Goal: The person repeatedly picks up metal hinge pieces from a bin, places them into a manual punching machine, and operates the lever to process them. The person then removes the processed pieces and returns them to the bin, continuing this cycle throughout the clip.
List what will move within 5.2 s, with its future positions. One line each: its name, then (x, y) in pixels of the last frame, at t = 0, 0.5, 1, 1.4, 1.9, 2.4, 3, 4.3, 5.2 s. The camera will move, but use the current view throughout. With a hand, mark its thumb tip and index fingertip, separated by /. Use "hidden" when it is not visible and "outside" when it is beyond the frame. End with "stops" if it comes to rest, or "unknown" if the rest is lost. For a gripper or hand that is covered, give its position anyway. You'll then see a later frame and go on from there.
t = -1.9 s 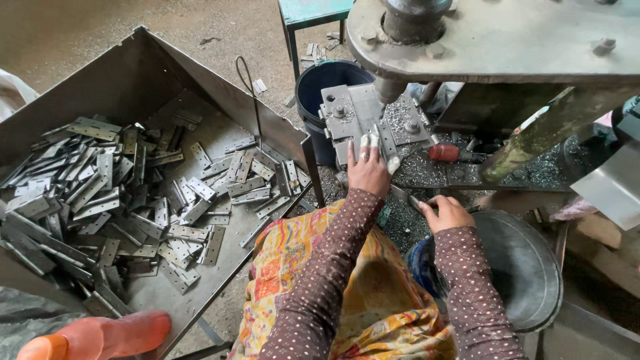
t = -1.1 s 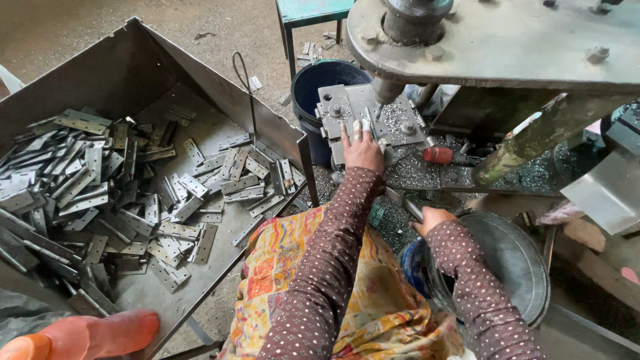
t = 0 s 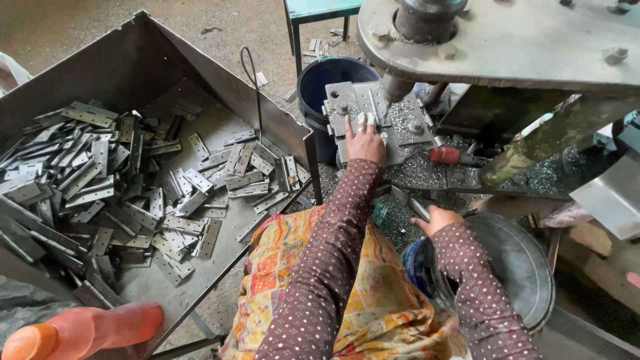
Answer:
metal machine lever handle: (416, 207) (417, 208) (422, 193) (424, 194) (424, 200) (416, 209) (419, 205) (417, 207) (415, 215)
silver steel hinge: (372, 103) (373, 97) (373, 97) (373, 97) (373, 97) (373, 97) (372, 103) (366, 81) hidden
brass-tinted steel hinge: (207, 238) (207, 238) (207, 238) (218, 235) (220, 243) (354, 143) (383, 137) (375, 109) (377, 112)
left hand: (379, 145)/(375, 149) (367, 164)/(364, 153) (223, 235)/(215, 228) (221, 221)/(217, 211) (221, 237)/(225, 227) (360, 156)/(365, 144) (389, 155)/(384, 150) (381, 134)/(376, 140) (382, 138)/(374, 142)
right hand: (414, 224)/(431, 222) (414, 226)/(432, 228) (423, 213)/(442, 212) (423, 213)/(441, 211) (423, 218)/(442, 215) (414, 225)/(432, 223) (416, 220)/(434, 217) (413, 223)/(431, 223) (413, 230)/(429, 229)

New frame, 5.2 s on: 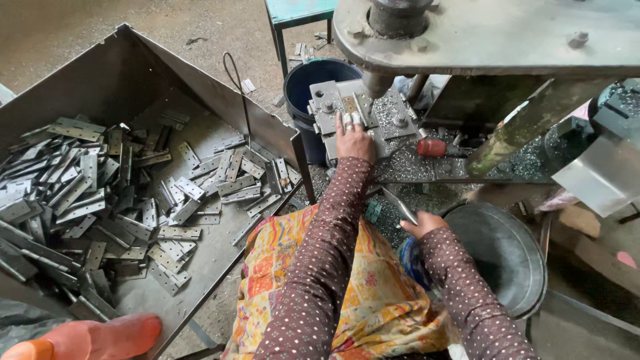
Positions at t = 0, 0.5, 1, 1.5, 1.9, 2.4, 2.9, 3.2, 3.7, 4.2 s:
metal machine lever handle: (402, 208) (403, 207) (397, 213) (401, 210) (407, 195) (408, 198) (408, 196) (409, 197) (399, 213) (401, 212)
brass-tinted steel hinge: (356, 108) (358, 109) (353, 107) (355, 99) (357, 99) (392, 154) (363, 134) (378, 140) (370, 129) (364, 117)
left hand: (365, 134)/(358, 138) (368, 136)/(360, 143) (366, 134)/(358, 143) (363, 124)/(358, 125) (365, 130)/(360, 138) (384, 164)/(383, 155) (362, 147)/(349, 128) (373, 164)/(369, 144) (375, 148)/(365, 139) (368, 135)/(363, 134)
right hand: (401, 223)/(417, 221) (400, 224)/(413, 220) (399, 225)/(412, 221) (400, 224)/(416, 222) (410, 201)/(422, 203) (417, 192)/(430, 187) (416, 195)/(426, 192) (414, 193)/(425, 192) (400, 228)/(416, 223) (403, 225)/(418, 219)

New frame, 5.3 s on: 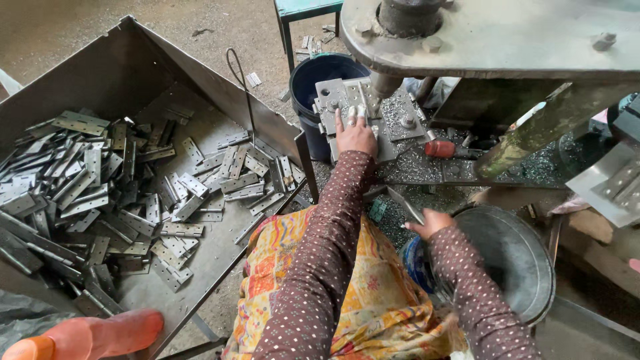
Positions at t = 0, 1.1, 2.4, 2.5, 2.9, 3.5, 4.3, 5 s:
metal machine lever handle: (409, 208) (426, 191) (408, 202) (408, 204) (410, 203) (408, 203) (406, 210) (407, 213)
brass-tinted steel hinge: (361, 98) (358, 102) (358, 102) (358, 102) (355, 93) (354, 96) (358, 85) hidden
grey steel hinge: (182, 229) (181, 240) (361, 147) (360, 147) (363, 127) (362, 129) (368, 118) (364, 108)
left hand: (369, 131)/(366, 136) (205, 246)/(195, 240) (366, 161)/(361, 145) (370, 170)/(362, 151) (374, 151)/(368, 150) (374, 152)/(367, 153) (372, 148)/(367, 152) (369, 143)/(367, 149)
right hand: (405, 225)/(422, 222) (426, 208)/(446, 211) (405, 219)/(424, 215) (404, 220)/(423, 214) (405, 218)/(422, 215) (407, 218)/(422, 216) (405, 228)/(421, 224) (403, 230)/(418, 225)

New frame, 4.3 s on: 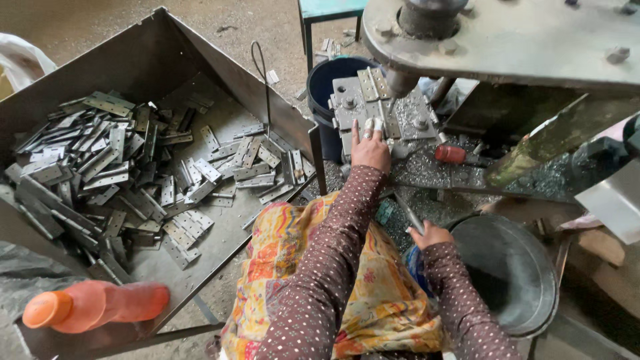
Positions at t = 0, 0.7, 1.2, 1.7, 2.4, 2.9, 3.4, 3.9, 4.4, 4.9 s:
metal machine lever handle: (411, 214) (412, 216) (412, 215) (421, 201) (427, 202) (421, 204) (419, 202) (413, 208) (419, 207) (418, 213)
grey steel hinge: (382, 116) (379, 107) (376, 97) (382, 116) (404, 151) (384, 125) (372, 130) (384, 134) (377, 118) (376, 118)
left hand: (383, 148)/(378, 151) (381, 142)/(378, 148) (379, 130)/(376, 137) (398, 174)/(389, 151) (401, 169)/(397, 161) (387, 129)/(379, 127) (374, 154)/(361, 137) (391, 153)/(380, 148) (383, 146)/(379, 146) (380, 144)/(376, 145)
right hand: (409, 231)/(425, 229) (407, 233)/(422, 229) (411, 233)/(424, 233) (429, 196)/(450, 186) (434, 193)/(453, 187) (432, 193)/(448, 192) (430, 195)/(445, 194) (414, 218)/(434, 209) (416, 227)/(434, 224) (415, 227)/(432, 224)

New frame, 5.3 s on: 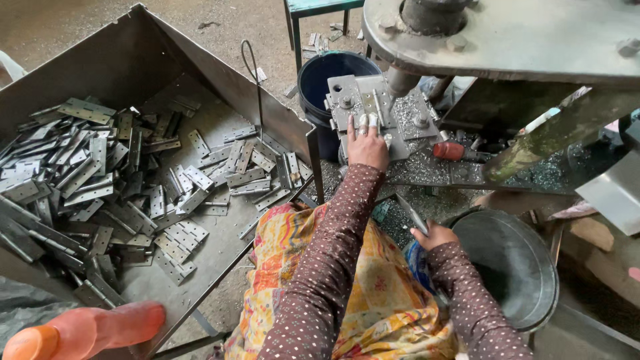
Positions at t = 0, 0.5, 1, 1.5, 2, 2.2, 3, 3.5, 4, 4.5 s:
metal machine lever handle: (414, 216) (414, 223) (425, 206) (431, 200) (427, 198) (427, 201) (417, 211) stops
bright silver steel hinge: (187, 233) (187, 233) (187, 233) (187, 233) (210, 240) (209, 254) (287, 128) (308, 134) (385, 151) (378, 139)
open silver steel hinge: (175, 267) (175, 267) (175, 267) (175, 267) (163, 285) (164, 291) (179, 290) stops
left hand: (380, 144)/(375, 149) (384, 153)/(380, 145) (203, 219)/(186, 212) (201, 240)/(186, 229) (215, 242)/(203, 220) (210, 245)/(203, 230) (294, 147)/(290, 148) (323, 154)/(322, 152) (383, 179)/(394, 162) (383, 164)/(377, 161)
right hand: (410, 232)/(425, 233) (415, 238)/(430, 237) (424, 222)/(442, 225) (430, 219)/(449, 224) (427, 218)/(445, 223) (426, 219)/(443, 224) (416, 228)/(432, 228) (416, 229)/(431, 228) (415, 227)/(434, 223) (415, 227)/(432, 223)

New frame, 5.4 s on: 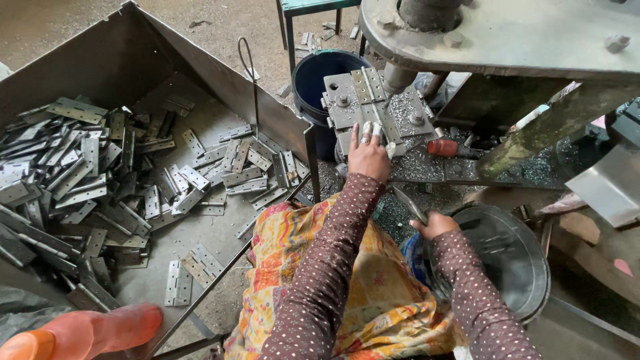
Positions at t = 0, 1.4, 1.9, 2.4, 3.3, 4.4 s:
bright silver steel hinge: (378, 121) (374, 118) (372, 112) (374, 114) (376, 112) (373, 108)

